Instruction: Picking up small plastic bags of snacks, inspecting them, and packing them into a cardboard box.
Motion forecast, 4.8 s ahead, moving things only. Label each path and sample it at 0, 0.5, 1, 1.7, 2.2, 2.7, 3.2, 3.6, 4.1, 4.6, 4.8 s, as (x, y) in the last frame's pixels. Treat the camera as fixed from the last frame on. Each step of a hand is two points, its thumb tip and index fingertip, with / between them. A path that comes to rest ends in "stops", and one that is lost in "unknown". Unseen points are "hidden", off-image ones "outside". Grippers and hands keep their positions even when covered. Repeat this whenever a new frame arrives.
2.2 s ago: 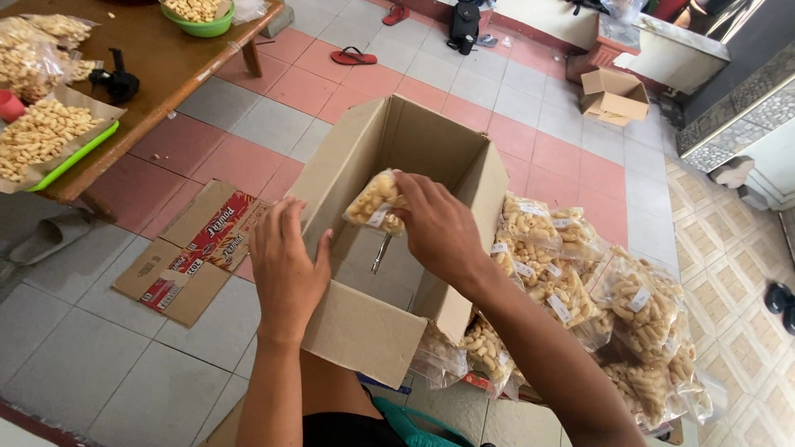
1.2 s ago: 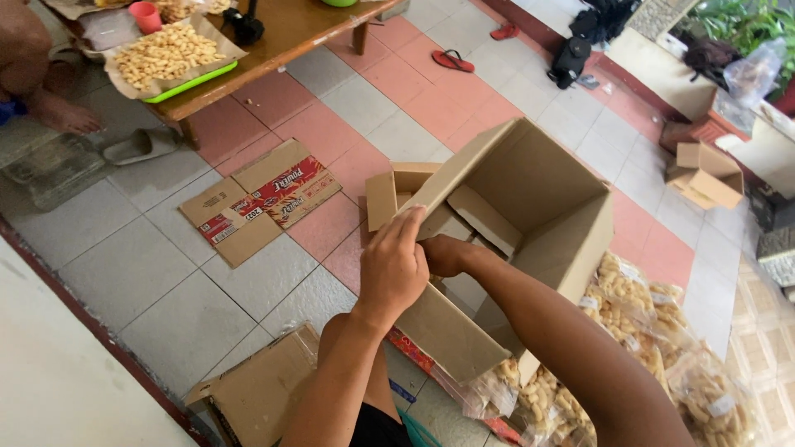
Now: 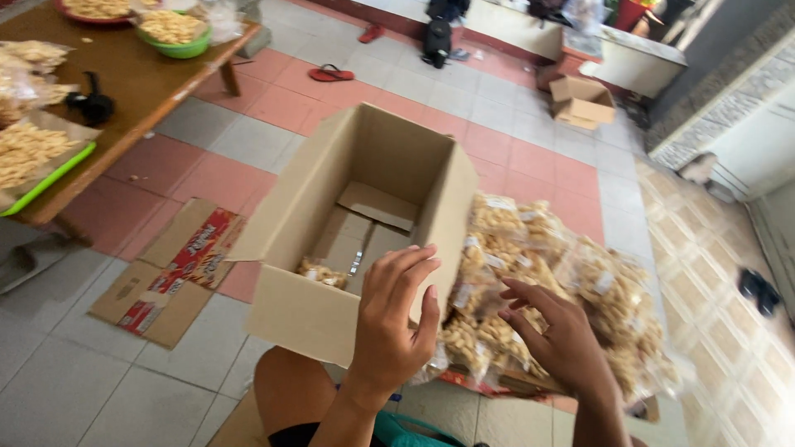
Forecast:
small clear labeled snack bag: (599, 278) (599, 278) (599, 278) (605, 275) (591, 275) (578, 274) (572, 276) (556, 283) (563, 286) (554, 284) (553, 285)
left hand: (430, 288)/(441, 263) (569, 326)/(576, 308) (598, 343)/(608, 327) (578, 315)/(585, 299) (586, 296)/(555, 266) (554, 278)/(559, 265) (550, 283)/(552, 267) (533, 274)/(544, 269) (555, 274)/(569, 276) (545, 273)/(558, 271) (544, 272)/(555, 270)
right hand: (502, 315)/(501, 283) (605, 371)/(608, 356) (618, 325)/(641, 301) (613, 300)/(626, 288) (600, 301)/(621, 294) (572, 306)/(600, 296) (576, 311)/(601, 299) (575, 300)/(611, 284) (586, 288)/(600, 274) (575, 287)/(585, 276) (576, 286)/(584, 278)

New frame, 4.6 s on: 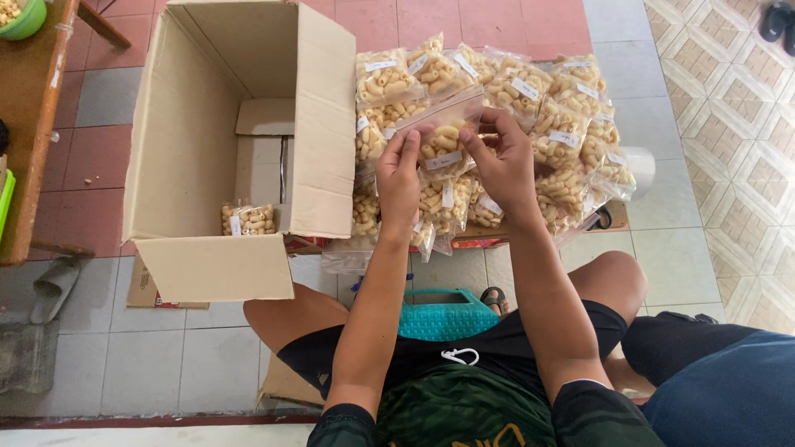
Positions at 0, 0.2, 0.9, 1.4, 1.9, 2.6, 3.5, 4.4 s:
small clear labeled snack bag: (440, 137) (439, 138) (453, 139) (452, 147) (446, 148) (444, 144) (443, 137) (467, 131)
left hand: (415, 130)/(431, 122) (415, 130)/(429, 122) (441, 135)/(441, 126) (441, 138)/(447, 143) (432, 139)/(436, 146) (430, 136)/(436, 148) (430, 129)/(434, 138) (463, 183)/(456, 142)
right hand: (457, 132)/(469, 114) (458, 131)/(468, 117) (478, 122)/(482, 127) (482, 124)/(478, 138) (474, 125)/(469, 138) (471, 125)/(469, 136) (469, 125)/(466, 139) (493, 118)/(494, 123)

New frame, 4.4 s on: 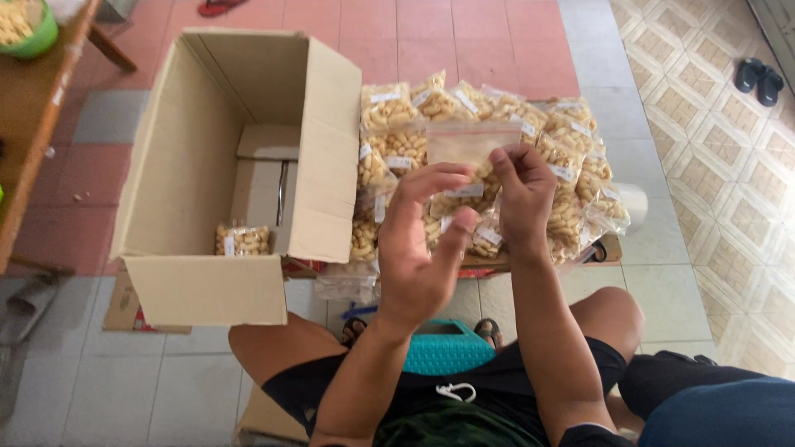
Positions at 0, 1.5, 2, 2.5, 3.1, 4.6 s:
small clear labeled snack bag: (470, 161) (394, 131) (46, 152) (191, 140) (232, 193) (249, 205)
left hand: (471, 211)/(465, 171) (377, 110)/(351, 84) (30, 149)/(36, 97) (163, 187)/(116, 155) (82, 206)/(84, 177) (369, 174)/(362, 153)
right hand: (495, 150)/(496, 155) (377, 141)/(378, 98) (134, 173)/(54, 80) (213, 141)/(187, 111) (226, 195)/(220, 179) (419, 188)/(416, 154)

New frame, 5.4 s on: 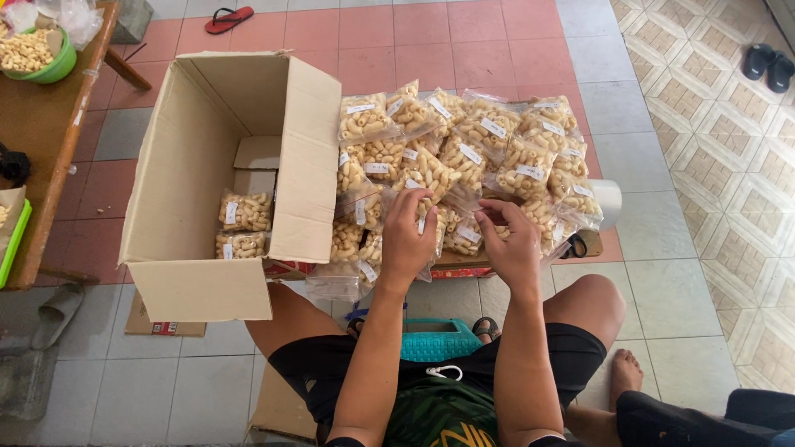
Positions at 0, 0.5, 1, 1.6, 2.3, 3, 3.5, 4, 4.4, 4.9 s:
small clear labeled snack bag: (427, 171) (427, 171) (431, 173) (412, 154) (410, 193) (419, 215) (414, 213) (454, 194) (440, 213) (437, 216)
left hand: (434, 208)/(433, 194) (434, 201)/(430, 182) (443, 202)/(418, 166) (414, 169)/(384, 148) (396, 176)/(388, 173) (394, 198)/(395, 176) (395, 198)/(392, 185) (414, 201)/(395, 155) (408, 206)/(409, 205) (409, 207)/(413, 213)
right hand: (475, 214)/(479, 203) (473, 212)/(476, 202) (465, 205)/(468, 197) (435, 208)/(469, 167) (420, 207)/(440, 203) (444, 200)/(442, 187) (427, 191)/(435, 181) (440, 190)/(456, 165) (438, 212)/(461, 180) (447, 222)/(446, 211)

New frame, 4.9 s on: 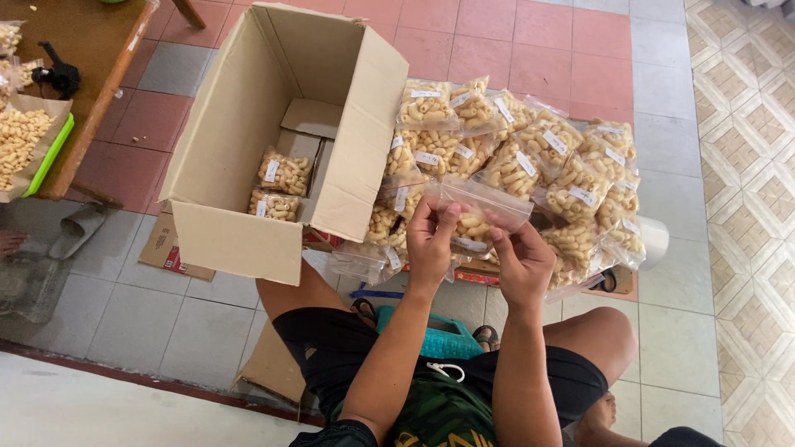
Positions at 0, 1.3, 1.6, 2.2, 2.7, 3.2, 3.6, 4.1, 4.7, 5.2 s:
small clear labeled snack bag: (476, 219) (488, 213) (484, 199) (455, 185) (505, 179) (504, 184) (501, 180) (503, 185) (496, 170) (495, 155)
left hand: (459, 205)/(460, 212) (484, 213)/(482, 207) (477, 197)/(476, 196) (446, 179)/(447, 184) (492, 180)/(492, 181) (497, 184)/(498, 171) (495, 182)/(492, 171) (479, 168)/(494, 174) (469, 162)/(473, 161) (468, 142)/(470, 152)
right hand: (493, 228)/(493, 216) (512, 213)/(513, 209) (498, 200)/(505, 189) (473, 171)/(474, 170) (531, 176)/(534, 170) (537, 174)/(541, 165) (543, 168)/(536, 165) (529, 165)/(531, 158) (532, 154)/(543, 140) (534, 142)/(569, 125)

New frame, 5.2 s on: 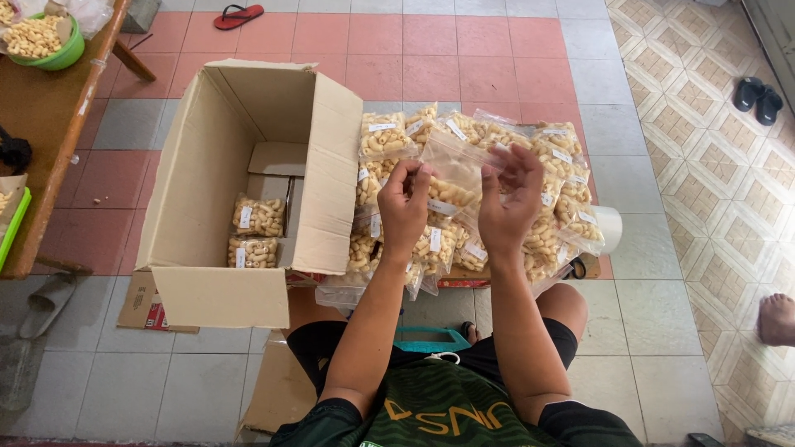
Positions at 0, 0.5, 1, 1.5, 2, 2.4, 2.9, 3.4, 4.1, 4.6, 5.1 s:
small clear labeled snack bag: (453, 178) (446, 187) (457, 193) (477, 173) (443, 162) (396, 131) (264, 126) (246, 156) (259, 173) (265, 176) (265, 176)
left hand: (427, 169)/(431, 177) (425, 154)/(429, 168) (432, 147)/(432, 127) (460, 188)/(443, 147) (435, 188)/(408, 153) (335, 193)/(308, 152) (196, 204)/(183, 185) (193, 212)/(177, 190) (211, 208)/(189, 190) (276, 191)/(253, 169) (473, 220)/(473, 201)
right hand: (485, 163)/(512, 145) (434, 202)/(442, 172) (439, 212)/(483, 162) (468, 193)/(504, 156) (445, 180)/(468, 150) (406, 152)/(424, 113) (290, 136)/(281, 95) (256, 155)/(237, 137) (266, 177)/(273, 170) (292, 175)/(280, 149) (477, 241)/(491, 199)

